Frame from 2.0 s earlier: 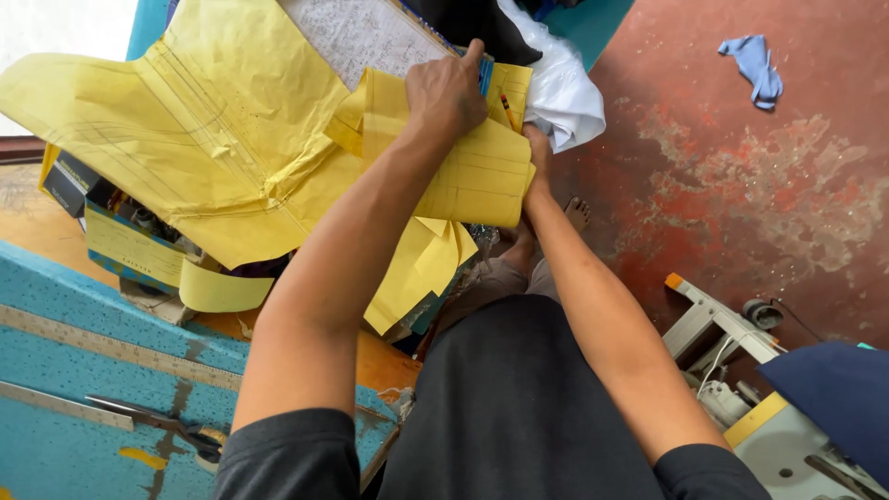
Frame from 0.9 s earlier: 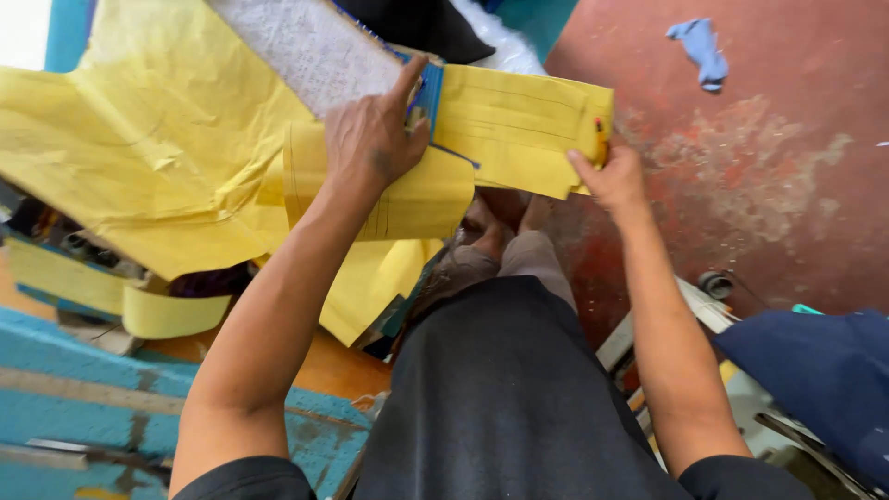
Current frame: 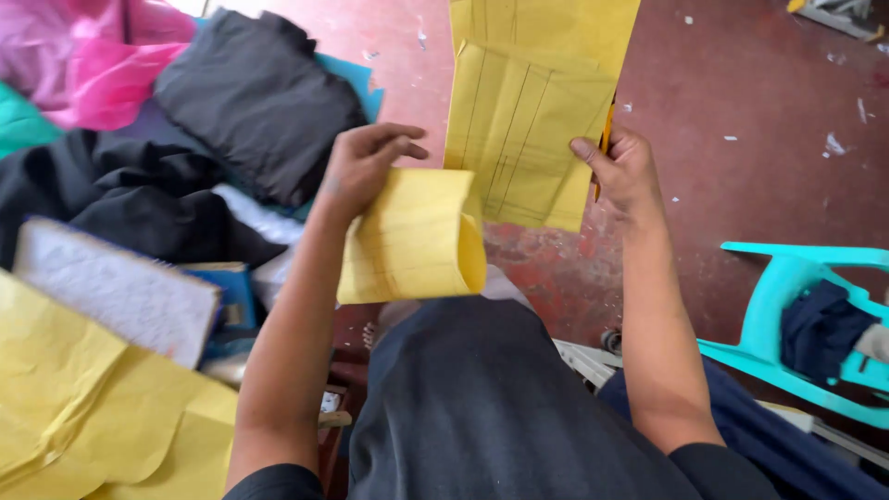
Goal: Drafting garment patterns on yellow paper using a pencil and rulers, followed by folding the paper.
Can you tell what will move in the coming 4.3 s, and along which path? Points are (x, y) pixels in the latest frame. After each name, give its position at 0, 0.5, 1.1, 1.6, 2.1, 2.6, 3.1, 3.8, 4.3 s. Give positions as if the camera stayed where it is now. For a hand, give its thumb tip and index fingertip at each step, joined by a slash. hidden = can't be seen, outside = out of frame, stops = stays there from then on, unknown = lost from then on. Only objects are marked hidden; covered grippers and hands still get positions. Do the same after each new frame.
curled folded yellow paper pattern: (414, 236) (596, 164) outside outside outside outside outside outside outside
large yellow paper pattern with pencil curves: (545, 28) outside outside outside outside outside outside outside outside
folded yellow paper pattern with ruled lines: (528, 136) outside outside outside outside outside outside outside outside
yellow pencil: (606, 142) (671, 12) outside outside outside outside outside outside outside
left hand: (409, 149)/(427, 134) (655, 77)/(626, 39) outside outside outside outside outside outside outside
right hand: (564, 140)/(572, 140) (624, 27)/(636, 35) outside outside outside outside outside outside outside

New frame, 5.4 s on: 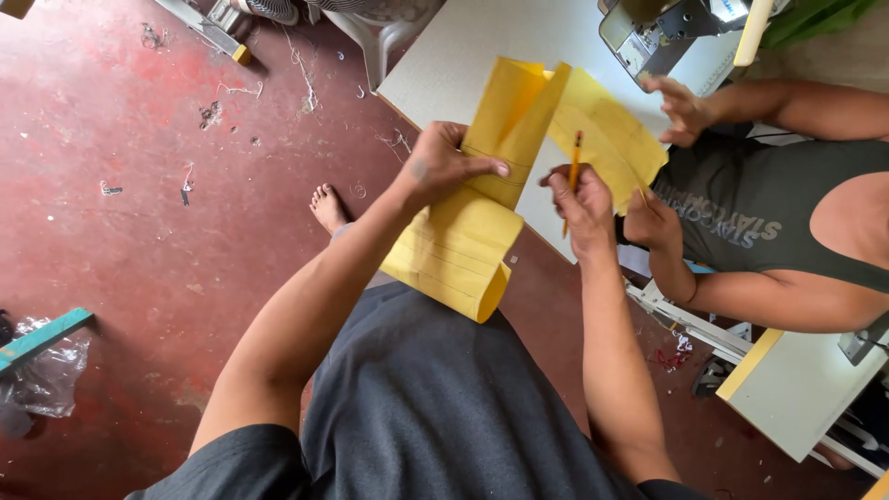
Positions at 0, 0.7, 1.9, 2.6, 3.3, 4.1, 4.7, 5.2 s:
curled folded yellow paper pattern: (453, 253) (430, 255) (337, 270) (376, 259) (492, 242) (485, 258) (497, 257) (536, 237)
folded yellow paper pattern with ruled lines: (514, 125) (537, 139) (440, 159) (482, 148) (593, 146) (565, 142) (576, 139) (594, 141)
yellow pencil: (572, 181) hidden (570, 169) (576, 176) (689, 185) (546, 174) (576, 169) (620, 245)
left hand: (521, 170)/(504, 161) (485, 129)/(473, 147) (368, 150)/(361, 164) (423, 142)/(415, 157) (530, 156)/(524, 147) (498, 177)/(489, 170) (525, 165)/(522, 168) (558, 131)/(548, 128)
right hand: (550, 174)/(554, 175) (624, 154)/(588, 133) (545, 179)/(553, 177) (557, 181)/(565, 178) (658, 188)/(676, 186) (551, 194)/(547, 171) (574, 182)/(586, 159) (630, 234)/(614, 221)

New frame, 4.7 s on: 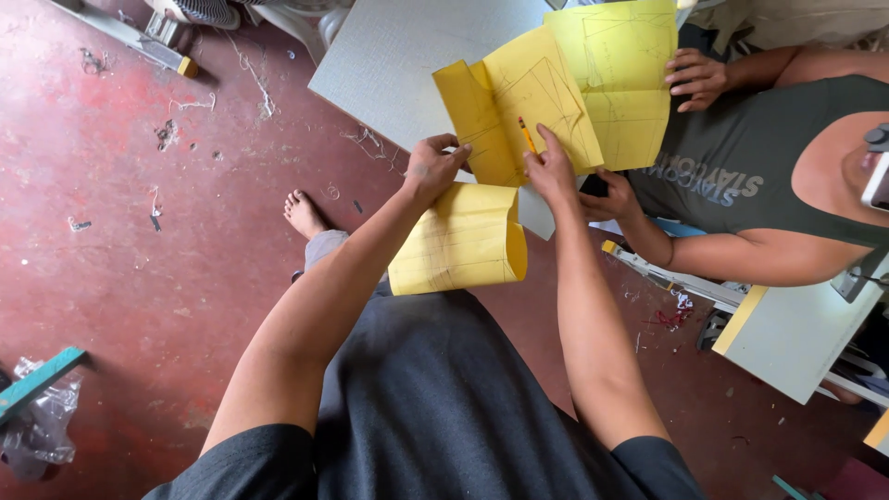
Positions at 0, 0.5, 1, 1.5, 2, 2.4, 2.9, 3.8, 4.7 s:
curled folded yellow paper pattern: (458, 242) (492, 216) (381, 217) (239, 360) (210, 491) (233, 488) (321, 495) (686, 493) (825, 461)
folded yellow paper pattern with ruled lines: (517, 108) (527, 107) (498, 110) hidden hidden hidden hidden hidden hidden
yellow pencil: (529, 140) (579, 213) hidden hidden hidden hidden hidden (702, 492) hidden
left hand: (472, 143)/(471, 147) (494, 103)/(489, 101) (296, 182)/(327, 179) (245, 394)/(206, 353) outside/(177, 498) outside outside outside/(679, 471) (840, 476)/(815, 440)
right hand: (528, 154)/(539, 129) (587, 199)/(571, 189) (410, 212)/(417, 191) (245, 359)/(249, 328) (222, 488)/(219, 459) (262, 458)/(267, 434) (366, 456)/(368, 441) outside/(681, 485) (832, 481)/(820, 471)

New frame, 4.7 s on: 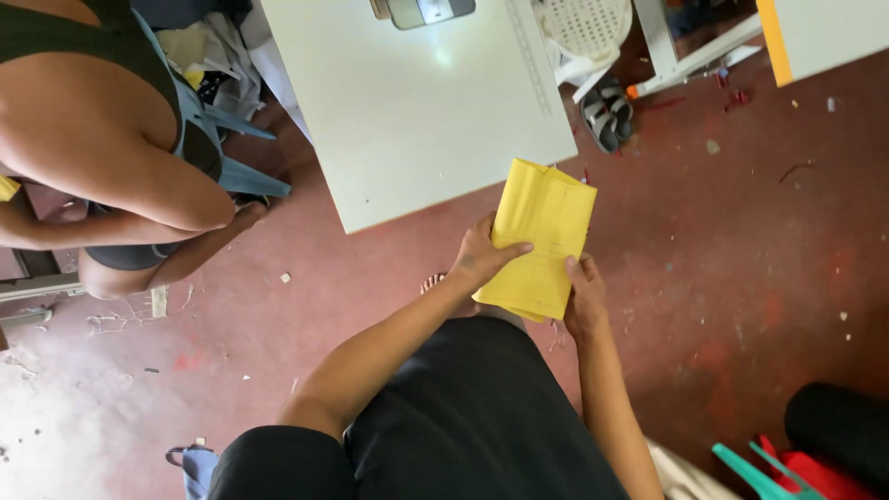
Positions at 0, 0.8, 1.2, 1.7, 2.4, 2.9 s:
curled folded yellow paper pattern: (539, 239) (556, 95) (545, 41) outside outside outside
yellow pencil: hidden (593, 60) (590, 4) outside outside outside
left hand: (539, 251)/(513, 225) (544, 116)/(536, 128) (533, 72)/(529, 84) (519, 3)/(520, 15) outside outside
right hand: (569, 254)/(567, 247) (585, 82)/(585, 74) (568, 7)/(574, 8) outside outside outside

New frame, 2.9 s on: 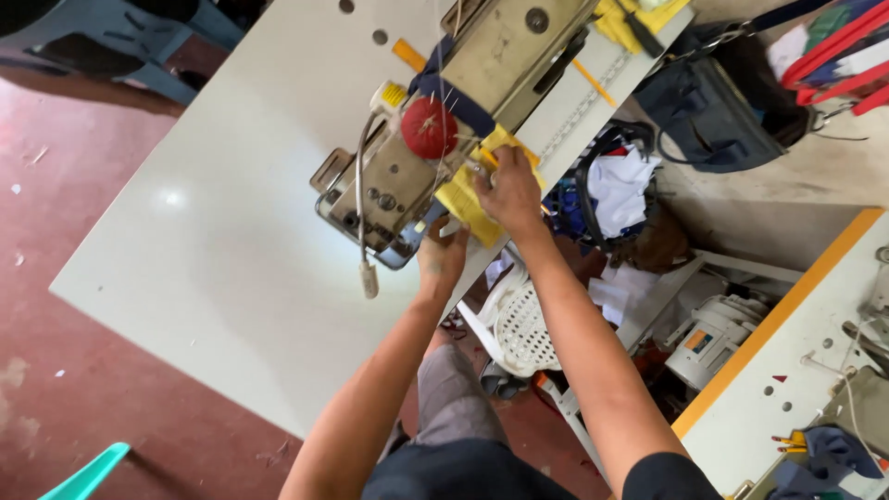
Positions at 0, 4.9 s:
yellow pencil: (492, 161) outside
left hand: (465, 229)/(448, 223) outside
right hand: (477, 180)/(496, 161) outside

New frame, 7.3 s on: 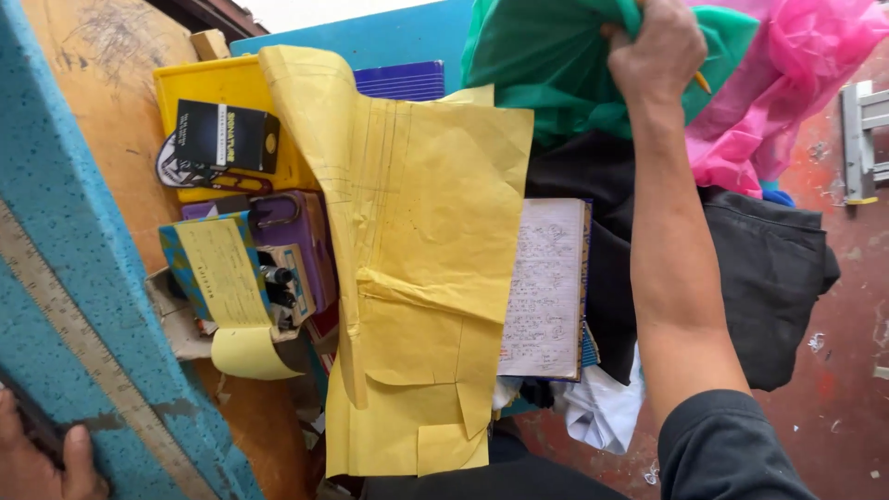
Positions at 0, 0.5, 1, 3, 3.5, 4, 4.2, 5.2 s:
yellow pencil: (700, 81) hidden hidden outside outside outside hidden hidden
green plastic bag: (576, 62) (546, 66) (358, 166) hidden hidden hidden hidden hidden
left hand: (87, 413)/(6, 386) (114, 371)/(51, 332) (38, 425)/outside outside unknown
right hand: (609, 26)/(638, 13) (568, 75)/(587, 44) unknown

